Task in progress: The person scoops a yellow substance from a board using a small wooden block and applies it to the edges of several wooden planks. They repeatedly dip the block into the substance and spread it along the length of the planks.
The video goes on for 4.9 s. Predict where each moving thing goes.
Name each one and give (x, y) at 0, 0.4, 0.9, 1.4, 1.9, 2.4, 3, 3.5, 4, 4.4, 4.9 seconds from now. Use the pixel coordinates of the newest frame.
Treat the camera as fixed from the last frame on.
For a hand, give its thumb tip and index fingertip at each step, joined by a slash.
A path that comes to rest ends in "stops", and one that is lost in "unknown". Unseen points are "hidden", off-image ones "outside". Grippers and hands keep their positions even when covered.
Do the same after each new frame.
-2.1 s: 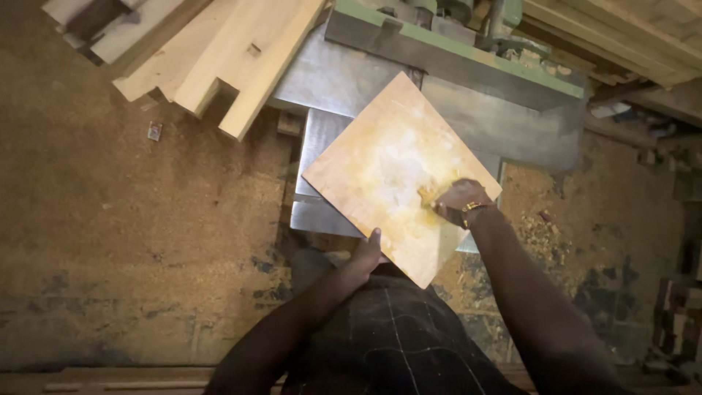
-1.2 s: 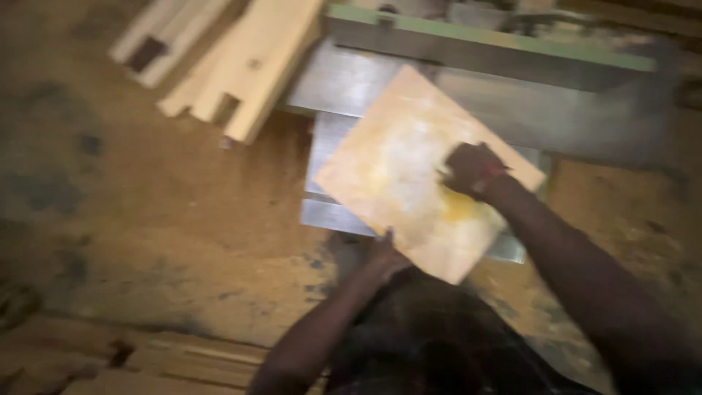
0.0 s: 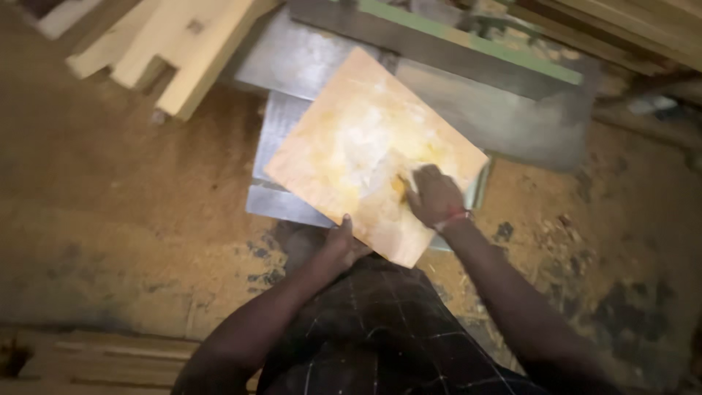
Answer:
square plywood board with yellow paste: (376, 159) (393, 161) (403, 166) (390, 158) (397, 159) (396, 160) (385, 164) (399, 165) stops
small flat reddish-brown spreading block: (412, 182) (428, 187) (447, 177) (406, 204) (422, 178) (423, 182) (419, 197) (429, 185) (437, 216) (429, 204) (418, 206)
left hand: (349, 216)/(360, 218) (363, 217)/(380, 217) (370, 216)/(379, 222) (368, 213)/(382, 219) (369, 213)/(379, 218) (370, 215)/(386, 220) (351, 222)/(361, 227) (361, 218)/(365, 221) stops
right hand: (405, 197)/(418, 187) (418, 210)/(428, 192) (445, 172)/(454, 170) (405, 212)/(410, 209) (424, 171)/(438, 178) (435, 190)/(438, 195) (417, 216)/(422, 212) (427, 195)/(431, 175) (428, 231)/(436, 219) (425, 210)/(434, 209) (405, 221)/(419, 204)

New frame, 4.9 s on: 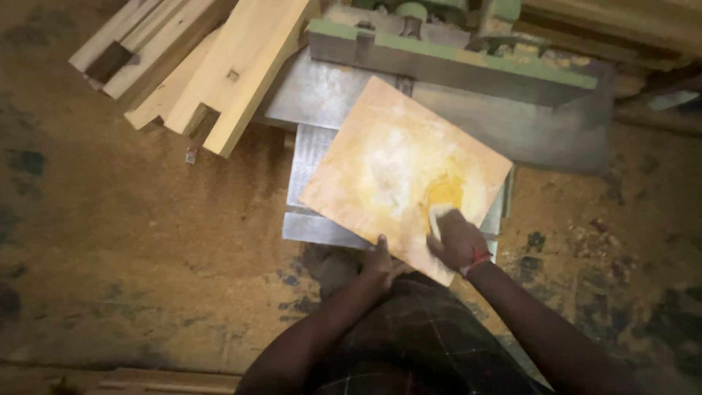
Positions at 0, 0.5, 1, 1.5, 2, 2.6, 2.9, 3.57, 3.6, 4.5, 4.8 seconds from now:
square plywood board with yellow paste: (408, 181) (408, 177) (407, 179) (408, 177) (421, 181) (409, 181) (413, 181) (406, 179) (407, 181) (412, 174) (412, 163)
small flat reddish-brown spreading block: (438, 219) (449, 180) (431, 192) (430, 190) (437, 208) (452, 226) (438, 204) (447, 232) (449, 233) (439, 195) (431, 186)
left hand: (383, 237)/(388, 245) (386, 233)/(390, 237) (387, 231)/(392, 236) (386, 232)/(385, 238) (395, 240)/(397, 244) (390, 237)/(392, 243) (393, 236)/(390, 245) (388, 233)/(390, 237) (387, 232)/(391, 236) (399, 230)/(403, 236) (396, 226)/(401, 233)
right hand: (427, 236)/(438, 218) (450, 184)/(457, 184) (428, 192)/(434, 185) (425, 200)/(430, 180) (434, 219)/(436, 199) (454, 227)/(460, 224) (443, 211)/(435, 200) (442, 244)/(449, 226) (443, 247)/(449, 229) (437, 190)/(449, 194) (427, 186)/(438, 185)

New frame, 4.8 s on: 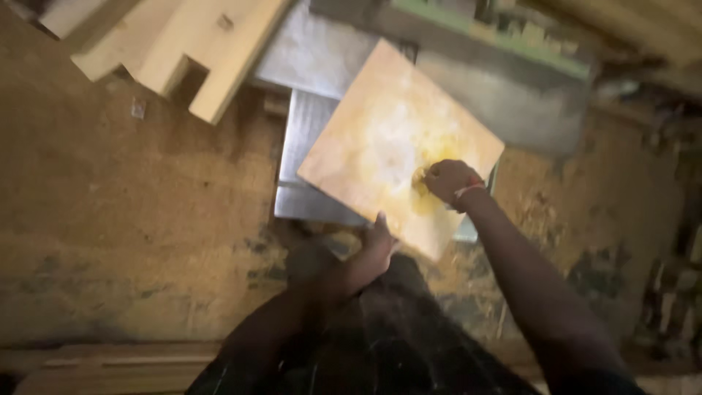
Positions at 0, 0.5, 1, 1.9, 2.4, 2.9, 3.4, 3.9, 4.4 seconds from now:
square plywood board with yellow paste: (403, 153) (414, 168) (393, 163) (388, 167) (396, 162) (402, 168) (400, 158) stops
small flat reddish-brown spreading block: (426, 181) (431, 210) (423, 201) (437, 213) (432, 188) (434, 219) (449, 190) (431, 208) (444, 201)
left hand: (381, 217)/(383, 223) (385, 227)/(388, 231) (365, 222)/(363, 224) (358, 222)/(353, 227) (370, 219)/(370, 223) (372, 219)/(374, 226) (373, 219)/(363, 230) (376, 212)/(375, 225) (399, 227)/(382, 229)
right hand: (423, 181)/(431, 180) (435, 210)/(433, 212) (422, 217)/(424, 199) (436, 218)/(436, 205) (424, 203)/(434, 186) (435, 221)/(442, 208) (443, 205)/(450, 196) (433, 217)/(437, 206) (440, 213)/(445, 202)

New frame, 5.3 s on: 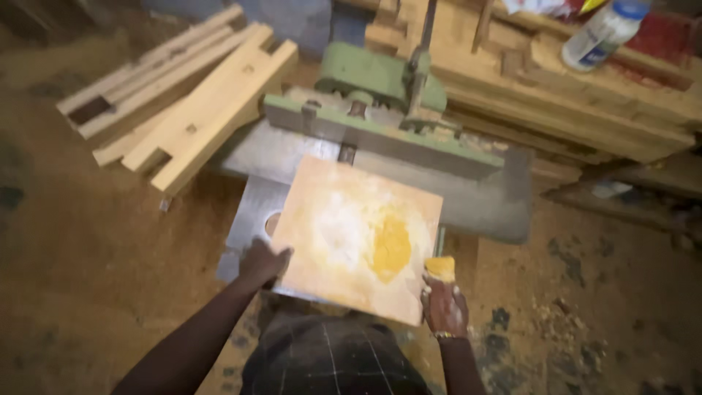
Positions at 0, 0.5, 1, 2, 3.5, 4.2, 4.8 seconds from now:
square plywood board with yellow paste: (358, 236) (362, 246) (387, 192) (433, 135) (401, 174) stops
small flat reddish-brown spreading block: (441, 285) (458, 291) (515, 243) (462, 205) (394, 234) (371, 216) (399, 302)
bunch of pale notched wooden planks: (156, 72) (156, 72) (156, 72) (156, 72) (4, 51) hidden outside
left hand: (292, 251)/(262, 246) (276, 261)/(280, 267) (289, 214)/(304, 223) (342, 155)/(346, 166) (208, 119)/(187, 69) (137, 324)/(111, 269) (294, 354)/(306, 306)
right hand: (459, 286)/(439, 273) (445, 287)/(449, 278) (522, 194)/(517, 188) (489, 152)/(485, 149) (330, 212)/(331, 208) (376, 212)/(367, 206) (420, 298)/(401, 284)

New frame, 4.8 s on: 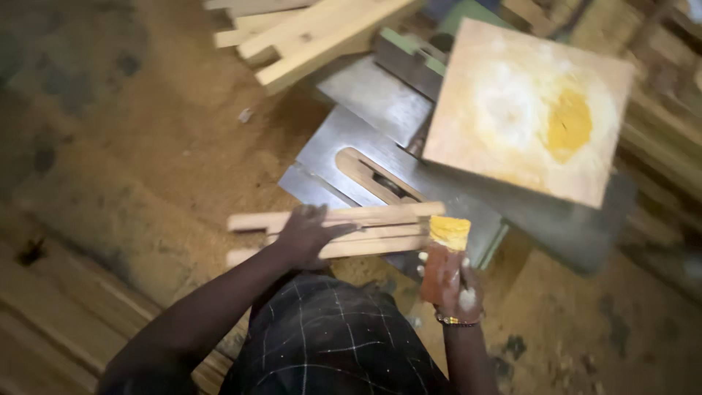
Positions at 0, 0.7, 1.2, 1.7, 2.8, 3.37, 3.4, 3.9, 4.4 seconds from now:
small flat reddish-brown spreading block: (444, 258) (409, 288) (453, 230) (406, 262) (404, 232) (358, 233) (356, 233) (343, 238) (363, 240)
bunch of pale notched wooden planks: (338, 230) (401, 169) (398, 163) (424, 188) (387, 161) (395, 155) (395, 155) (408, 177) (406, 180)
left hand: (330, 264)/(356, 225) (347, 249)/(374, 210) (333, 245)/(356, 208) (336, 258)/(363, 221) (338, 227)/(354, 215) (354, 198)/(366, 207) (353, 197)/(366, 208) (352, 218)/(370, 230) (353, 222)/(366, 233)
right hand: (468, 261)/(451, 242) (432, 297)/(420, 280) (444, 240)/(454, 225) (387, 270)/(411, 258) (398, 229)/(410, 241) (351, 250)/(363, 224) (349, 250)/(361, 224) (335, 252)/(347, 231) (359, 247)/(370, 226)

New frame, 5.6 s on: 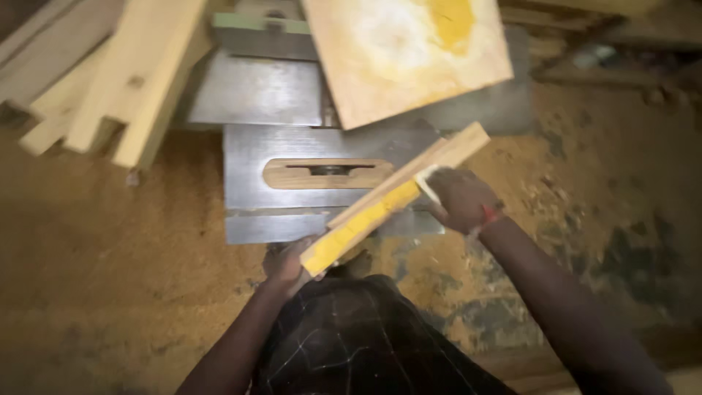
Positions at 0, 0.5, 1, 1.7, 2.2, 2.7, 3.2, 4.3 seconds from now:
small flat reddish-brown spreading block: (429, 185) (442, 170) (452, 136) (367, 209) (311, 243) (275, 287) (347, 259) (483, 220)
bunch of pale notched wooden planks: (392, 200) (384, 199) (387, 200) (394, 192) (388, 190) (377, 193) (345, 189) (384, 169)
left hand: (307, 237)/(327, 238) (290, 244)/(309, 246) (307, 237)/(326, 236) (307, 242)/(329, 248) (276, 241)/(294, 251) (268, 243)/(283, 253) (274, 287)/(265, 235) (356, 211)/(337, 179)
right hand: (429, 209)/(421, 180) (441, 195)/(432, 166) (441, 142)/(452, 151) (364, 200)/(368, 214) (306, 237)/(315, 245) (261, 302)/(275, 304) (352, 270)/(351, 250) (478, 243)/(473, 221)

